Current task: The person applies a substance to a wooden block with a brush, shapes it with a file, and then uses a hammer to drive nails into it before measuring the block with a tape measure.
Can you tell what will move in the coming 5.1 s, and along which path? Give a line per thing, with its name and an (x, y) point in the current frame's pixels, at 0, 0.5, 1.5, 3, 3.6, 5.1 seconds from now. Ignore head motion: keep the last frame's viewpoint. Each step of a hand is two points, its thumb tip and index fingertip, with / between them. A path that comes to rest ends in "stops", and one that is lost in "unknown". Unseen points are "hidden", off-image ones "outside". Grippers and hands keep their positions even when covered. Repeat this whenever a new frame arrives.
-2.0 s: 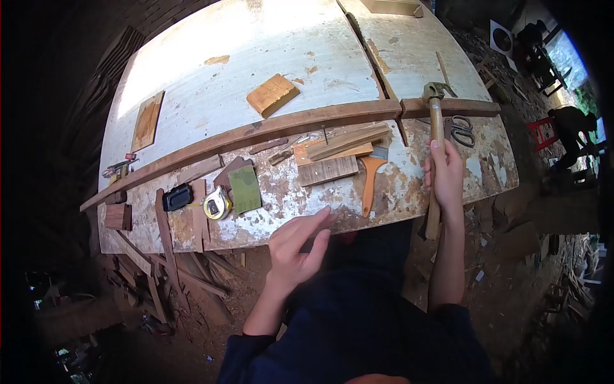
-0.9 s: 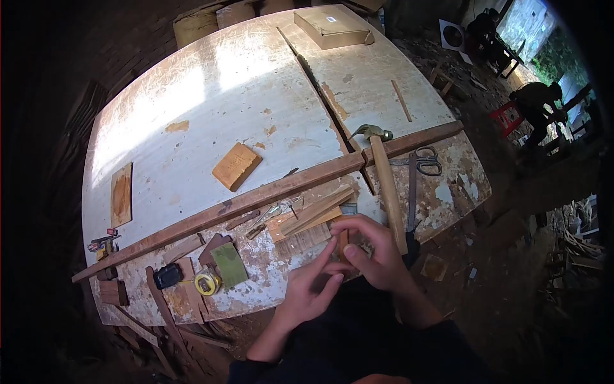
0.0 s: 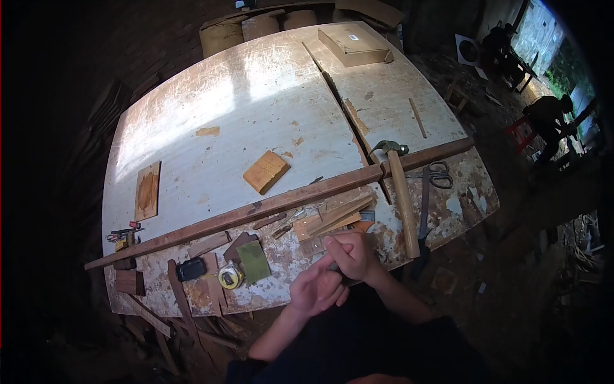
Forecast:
orange-handled paintbrush: (365, 226) (365, 226) (365, 226) (370, 228) (375, 212) (342, 243)
short pale wooden stick: (341, 214) (341, 214) (341, 214) (311, 209) (285, 220) (285, 220)
left hand: (313, 267)/(350, 248) (315, 267)/(352, 252) (349, 279)/(351, 239) (298, 221)/(287, 198) (308, 259)/(287, 233) (326, 254)/(287, 229)
right hand: (326, 239)/(334, 252) (326, 246)/(341, 252) (352, 235)/(349, 244) (372, 248)/(376, 213) (391, 230)/(382, 212) (331, 251)/(321, 239)

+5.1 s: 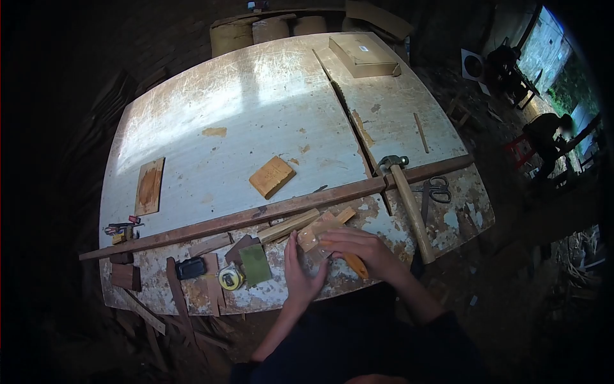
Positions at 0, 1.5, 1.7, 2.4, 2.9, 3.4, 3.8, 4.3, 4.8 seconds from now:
orange-handled paintbrush: (345, 251) (336, 258) (345, 253) (350, 260) (368, 242) (375, 240) (351, 238) (340, 255) (328, 266)
left hand: (328, 261)/(292, 235) (323, 262)/(300, 236) (323, 261)/(301, 235) (317, 259)/(305, 242) (287, 255)/(293, 256) (326, 265)/(305, 228) (313, 249)/(293, 223) (304, 239)/(286, 216) (317, 250)/(278, 224)
right hand: (335, 258)/(326, 247) (331, 266)/(322, 253) (336, 264)/(330, 252) (344, 268)/(337, 257) (361, 245)/(358, 237) (368, 245)/(366, 234) (338, 250)/(335, 235) (332, 265)/(326, 251) (324, 271)/(316, 263)

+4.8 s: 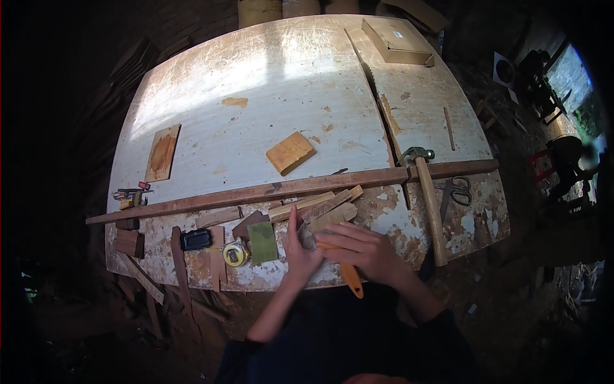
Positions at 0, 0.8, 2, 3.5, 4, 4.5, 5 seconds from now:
orange-handled paintbrush: (340, 255) (334, 255) (348, 247) (346, 246) (356, 236) (372, 217) (383, 211)
layered wooden block with nails: (329, 214) (328, 213) (328, 214) (332, 223) stops
left hand: (329, 236)/(291, 204) (331, 239)/(295, 206) (330, 238)/(297, 210) (338, 249)/(298, 212) (339, 250)/(298, 213) (343, 252)/(301, 212) (343, 252)/(301, 214)
right hand: (334, 260)/(327, 251) (332, 257)/(324, 248) (344, 256)/(340, 248) (339, 261)/(336, 252) (349, 252)/(346, 245) (367, 220)/(364, 216) (378, 215)/(375, 211)

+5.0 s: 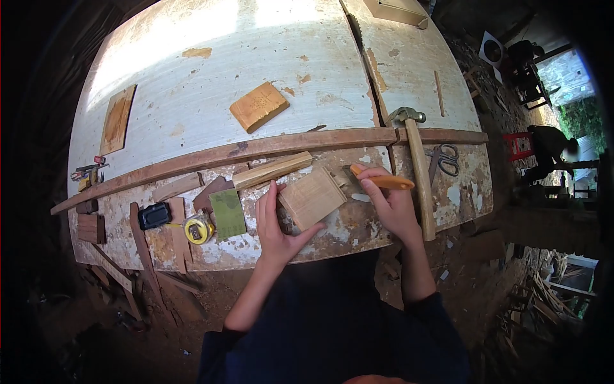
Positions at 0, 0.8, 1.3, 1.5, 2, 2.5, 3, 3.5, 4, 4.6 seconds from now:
orange-handled paintbrush: (370, 178) (366, 213) (348, 207) (350, 205) (330, 211) (315, 221) (319, 216) (318, 221) (311, 228) (357, 207)
layered wooden block with nails: (313, 198) (316, 204) (309, 184) (308, 183) (308, 183) (308, 183) (308, 179) (309, 179) (309, 178) (305, 186)
left hand: (323, 224)/(273, 181) (308, 204)/(283, 172) (287, 201)/(279, 184) (265, 195)/(276, 191) (259, 194)/(274, 204) (268, 196)/(255, 225) (309, 204)/(281, 162) (307, 203)/(287, 170) (307, 204)/(288, 173) (308, 207)/(279, 173)
right hand: (364, 183)/(360, 177) (360, 220)/(357, 211) (339, 216)/(336, 206) (340, 212)/(338, 203) (324, 219)/(315, 208) (313, 228)/(304, 218) (321, 227)/(310, 216) (316, 234)/(308, 225) (313, 233)/(304, 222) (354, 221)/(349, 211)

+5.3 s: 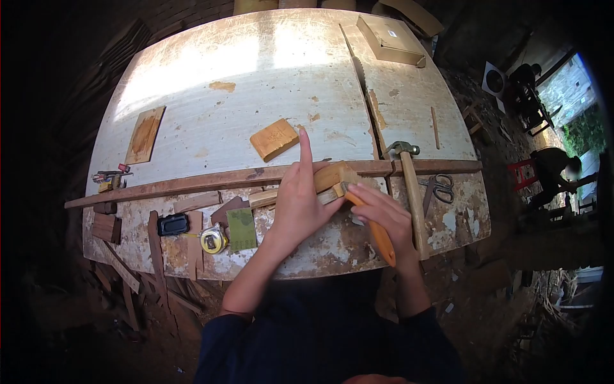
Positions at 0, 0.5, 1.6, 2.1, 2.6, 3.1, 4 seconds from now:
claw hammer with wooden handle: (413, 194) (413, 194) (413, 194) (413, 194) (413, 194) (413, 189) (405, 206)
orange-handled paintbrush: (365, 208) (372, 207) (344, 228) (378, 204) (370, 199) stops
layered wooden block with nails: (329, 183) (345, 191) (333, 203) (334, 203) (322, 203) (325, 212) (322, 214)
left hand: (336, 196)/(302, 131) (360, 212)/(331, 146) (340, 225)/(297, 177) (338, 220)/(300, 174) (313, 220)/(293, 182) (307, 241)/(281, 200) (275, 216)/(267, 234)
right hand: (354, 219)/(355, 207) (362, 211)/(364, 206) (340, 235)/(334, 226) (367, 206)/(366, 195) (386, 202)/(396, 182) (407, 213)/(422, 199) (391, 222)/(393, 208)

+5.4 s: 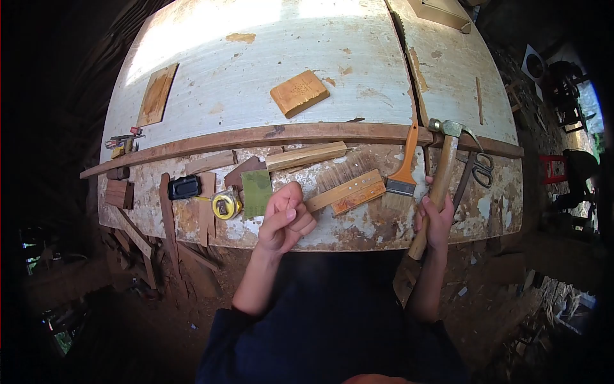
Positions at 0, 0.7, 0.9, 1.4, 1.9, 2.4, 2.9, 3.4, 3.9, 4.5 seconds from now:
layered wooden block with nails: (349, 183) (349, 183) (349, 183) (349, 183) (348, 184) (344, 184) (347, 182) (357, 189) (349, 198) (344, 196)
long flat file with black handle: (460, 194) (460, 194) (460, 194) (466, 210) (482, 217) (415, 192) (439, 185) (423, 167) (409, 178) (380, 182)
left hand: (293, 211)/(286, 206) (268, 201)/(319, 187) (273, 204)/(319, 189) (280, 200)/(313, 185) (339, 217)/(317, 161) (330, 211)/(311, 164) (343, 206)/(318, 151) (375, 211)/(356, 153) (355, 222)/(348, 161) (358, 223)/(319, 163)
right hand: (425, 196)/(427, 178) (421, 190)/(419, 183) (425, 197)/(428, 198) (437, 240)/(447, 254) (476, 246)/(474, 248) (397, 236)/(384, 239) (414, 233)/(407, 223) (400, 228)/(398, 216) (396, 244)/(394, 236) (379, 252)/(383, 242)

